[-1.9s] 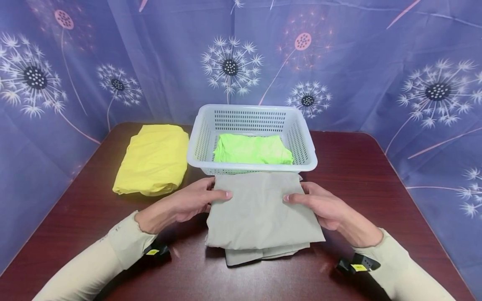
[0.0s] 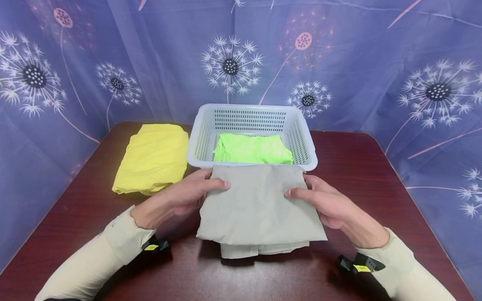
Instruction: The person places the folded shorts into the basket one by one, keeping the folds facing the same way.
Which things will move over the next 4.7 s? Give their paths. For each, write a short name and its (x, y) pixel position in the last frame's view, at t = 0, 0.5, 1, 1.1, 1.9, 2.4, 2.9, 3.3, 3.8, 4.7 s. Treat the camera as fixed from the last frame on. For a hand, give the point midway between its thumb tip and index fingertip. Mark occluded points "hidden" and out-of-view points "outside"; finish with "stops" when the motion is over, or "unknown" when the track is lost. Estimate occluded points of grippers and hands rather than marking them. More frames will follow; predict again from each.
folded grey shorts: (259, 206) (258, 201) (258, 196) (258, 195) (259, 187) (259, 182) (259, 179) (258, 174) (258, 170) (259, 165)
left hand: (236, 182) (235, 179) (234, 175) (234, 174) (236, 167) (235, 165) (237, 159) (236, 154) (236, 150) (239, 146)
right hand: (285, 192) (284, 186) (285, 179) (285, 179) (285, 171) (284, 165) (285, 161) (286, 156) (286, 154) (287, 149)

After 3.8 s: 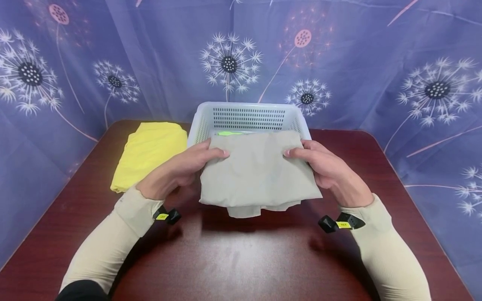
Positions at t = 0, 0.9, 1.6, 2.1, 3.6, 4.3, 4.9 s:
folded grey shorts: (257, 169) (258, 164) (259, 156) (257, 151) (254, 140) (252, 139) (251, 137)
left hand: (235, 148) (237, 145) (238, 138) (236, 133) (230, 128) (229, 125) (226, 124)
right hand: (285, 152) (286, 147) (287, 141) (286, 136) (282, 126) stops

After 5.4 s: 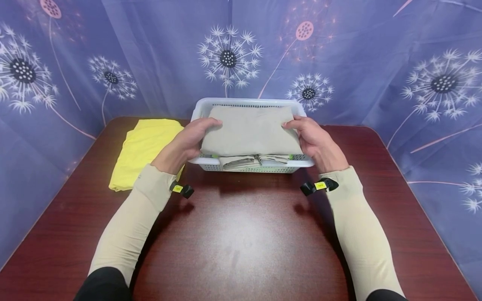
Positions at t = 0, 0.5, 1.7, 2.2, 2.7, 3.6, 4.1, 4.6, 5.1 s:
left hand: (226, 122) (228, 125) (228, 131) (231, 132) (232, 132) (227, 129) (227, 131) (225, 131) (220, 132)
right hand: (283, 121) (284, 121) (282, 123) (282, 123) (285, 123) (284, 123) (286, 123) (288, 126) (290, 130)

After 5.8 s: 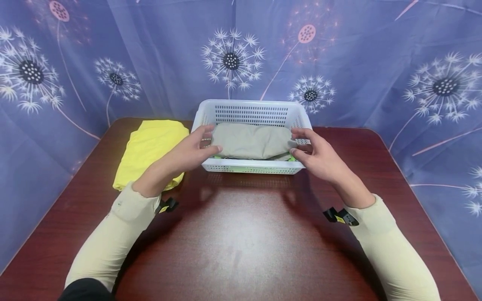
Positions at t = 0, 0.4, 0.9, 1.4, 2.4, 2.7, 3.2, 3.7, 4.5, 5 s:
left hand: (220, 136) (218, 140) (214, 144) (204, 146) (187, 144) (181, 142) (177, 141) (176, 143) (177, 149) (177, 150)
right hand: (293, 140) (297, 145) (298, 149) (297, 153) (294, 164) stops

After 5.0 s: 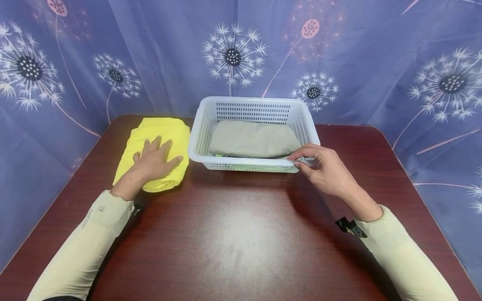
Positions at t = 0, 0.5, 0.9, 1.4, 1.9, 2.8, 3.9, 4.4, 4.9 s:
folded yellow shorts: (154, 154) (154, 154) (155, 156) (156, 157) (159, 160) (164, 167) (167, 170) (168, 173) (169, 174)
left hand: (178, 148) (178, 150) (178, 154) (180, 155) (180, 156) (183, 167) (184, 169) (185, 176) (187, 179)

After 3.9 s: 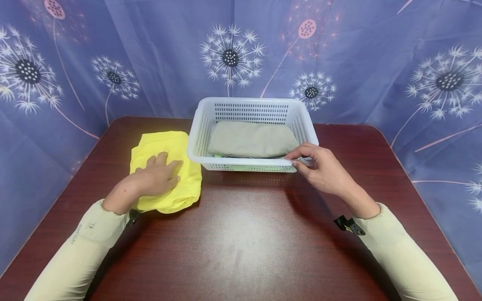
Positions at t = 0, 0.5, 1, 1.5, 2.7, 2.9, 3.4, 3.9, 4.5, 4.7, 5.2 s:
folded yellow shorts: (166, 171) (167, 174) (167, 175) (168, 177) (169, 181) (170, 182) (173, 189) (177, 195) (177, 196) (177, 196) (181, 199)
left hand: (183, 169) (184, 177) (186, 179) (186, 181) (190, 185) (191, 184) (188, 184) (191, 194) (192, 196) (193, 197) (196, 198)

